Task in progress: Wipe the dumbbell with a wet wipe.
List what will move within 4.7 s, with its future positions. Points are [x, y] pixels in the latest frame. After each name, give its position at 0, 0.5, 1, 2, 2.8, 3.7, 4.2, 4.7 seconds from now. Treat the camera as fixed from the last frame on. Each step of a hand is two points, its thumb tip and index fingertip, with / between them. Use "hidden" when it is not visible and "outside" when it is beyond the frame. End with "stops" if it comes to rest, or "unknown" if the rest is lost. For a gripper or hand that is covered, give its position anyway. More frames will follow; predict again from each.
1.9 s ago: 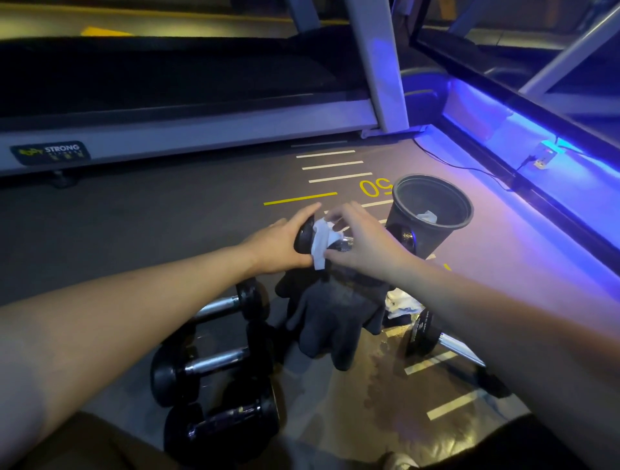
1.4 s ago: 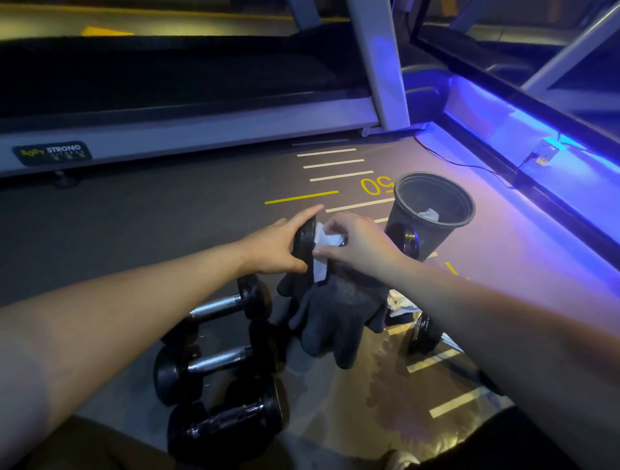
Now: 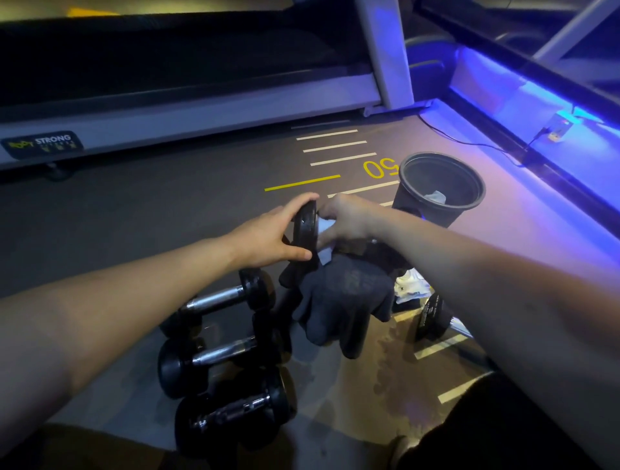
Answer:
white wet wipe: [325, 233] [323, 231] [324, 237] [325, 233] [341, 233] [351, 236] [340, 230] [338, 231]
right hand: [316, 248]/[337, 230] [325, 235]/[324, 215] [313, 245]/[328, 240] [321, 235]/[323, 218] [339, 246]/[344, 226] [345, 254]/[357, 233] [334, 245]/[342, 231] [343, 245]/[345, 232]

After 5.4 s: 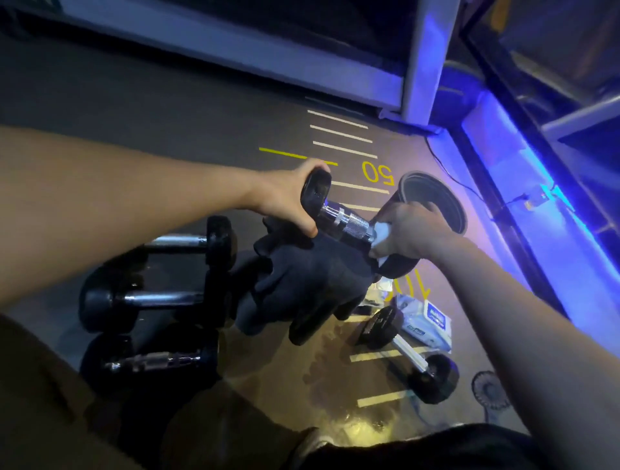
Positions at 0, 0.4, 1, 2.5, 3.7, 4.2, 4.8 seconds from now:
white wet wipe: [381, 235] [374, 233] [368, 231] [377, 236] [351, 225] [359, 234] [345, 219]
right hand: [367, 253]/[377, 230] [368, 250]/[383, 230] [358, 241]/[379, 228] [366, 247]/[382, 231] [331, 248]/[346, 232] [360, 260]/[355, 224] [335, 234]/[341, 223]

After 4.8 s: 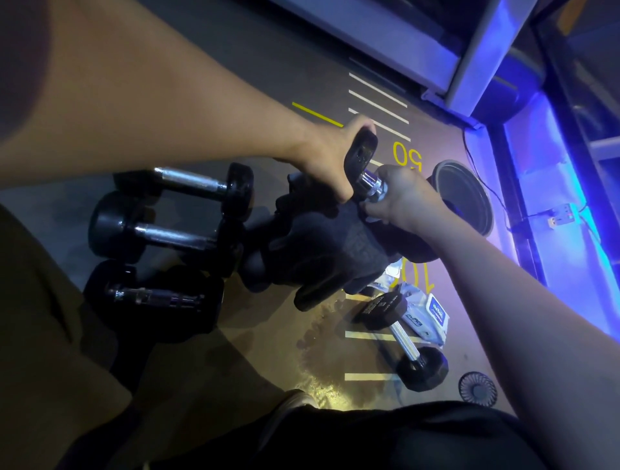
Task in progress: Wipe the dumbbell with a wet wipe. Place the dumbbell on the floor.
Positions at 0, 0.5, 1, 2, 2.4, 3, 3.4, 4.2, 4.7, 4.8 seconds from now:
white wet wipe: [383, 192] [364, 174] [371, 184] [421, 219] [423, 225] [461, 228] [558, 297] [418, 388] [409, 400] [406, 401]
black dumbbell with ringed chrome handle: [386, 197] [382, 194] [390, 199] [389, 204] [392, 212] [439, 214] [562, 284] [406, 371] [397, 384] [394, 384]
left hand: [343, 194]/[365, 135] [341, 196]/[367, 134] [344, 204]/[371, 139] [340, 205]/[371, 139] [354, 203]/[381, 147] [394, 185]/[414, 171] [505, 246]/[534, 223] [387, 351]/[399, 341] [379, 369]/[391, 360] [376, 368]/[389, 360]
right hand: [368, 205]/[378, 195] [349, 193]/[356, 182] [359, 204]/[370, 190] [403, 236]/[417, 216] [415, 250]/[425, 222] [454, 252]/[472, 220] [537, 324]/[574, 299] [410, 405]/[423, 386] [402, 416]/[414, 401] [400, 416]/[410, 401]

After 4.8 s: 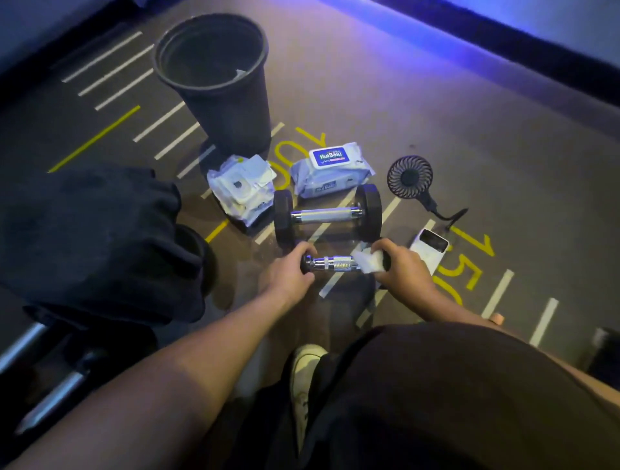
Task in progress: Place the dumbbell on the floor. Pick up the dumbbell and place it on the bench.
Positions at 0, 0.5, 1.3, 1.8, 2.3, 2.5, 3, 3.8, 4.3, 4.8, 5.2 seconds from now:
white wet wipe: [369, 260] [372, 251] outside outside outside outside [76, 419] [111, 419] [66, 430] outside outside
black dumbbell with ringed chrome handle: [343, 263] [337, 267] [321, 278] stops
black dumbbell with ringed chrome handle: [101, 442] [101, 442] [101, 442] [101, 442] [101, 442] [101, 442] [99, 445] [119, 431] [73, 426] outside outside
left hand: [310, 274]/[315, 255] [297, 270]/[300, 251] outside outside outside outside outside outside/[51, 468] outside outside outside
right hand: [376, 276]/[373, 255] [374, 258]/[378, 245] [6, 212]/outside outside outside outside [78, 416]/[83, 409] [116, 433]/[103, 404] [68, 447]/[68, 416] outside outside

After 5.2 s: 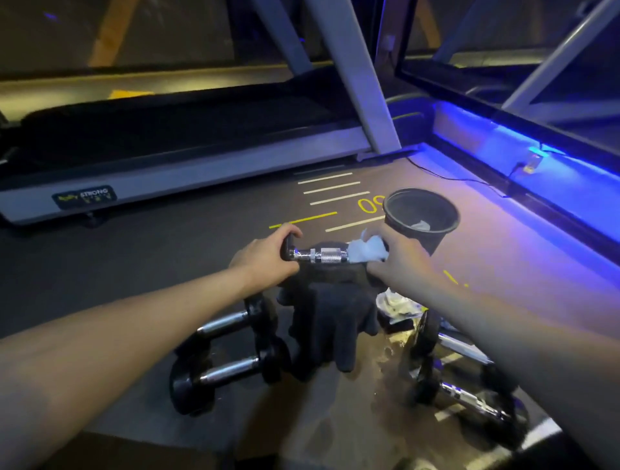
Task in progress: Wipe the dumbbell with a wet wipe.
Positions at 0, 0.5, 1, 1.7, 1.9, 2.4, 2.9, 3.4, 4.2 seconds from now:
white wet wipe: [366, 250] [368, 243] [368, 245] [365, 243] [359, 242] [321, 239] [315, 245] [315, 244] [310, 250]
black dumbbell with ringed chrome handle: [329, 256] [336, 247] [336, 248] [337, 247] [337, 248] [337, 243] [338, 245] [338, 243] [340, 248]
left hand: [294, 264]/[300, 235] [308, 254]/[312, 219] [306, 264]/[305, 217] stops
right hand: [371, 265]/[367, 241] [373, 255]/[371, 233] [364, 260]/[366, 232] [368, 248]/[363, 228] [365, 248]/[353, 223] [331, 245]/[321, 220] [309, 256]/[308, 231] [303, 256]/[308, 241] [311, 252]/[311, 234]

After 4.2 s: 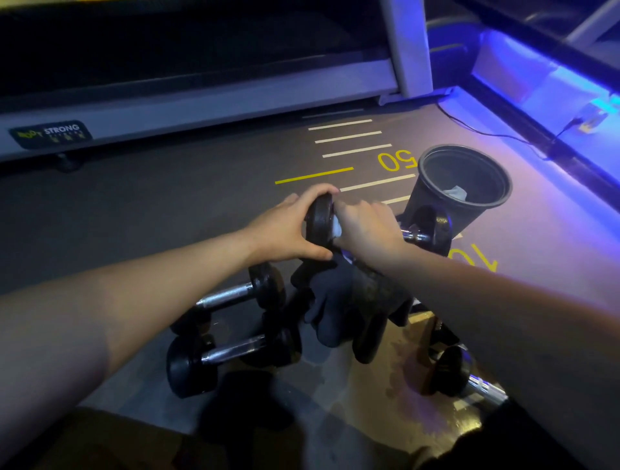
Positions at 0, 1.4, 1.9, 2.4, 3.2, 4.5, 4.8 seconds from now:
white wet wipe: [336, 228] [332, 232] [344, 238] [349, 242] [342, 245] [354, 244] [347, 242]
right hand: [338, 231]/[339, 206] [335, 228]/[339, 221] [334, 255]/[348, 237] [347, 231]/[343, 222] [328, 242]/[333, 215] [357, 256]/[342, 216] [335, 256]/[347, 224]

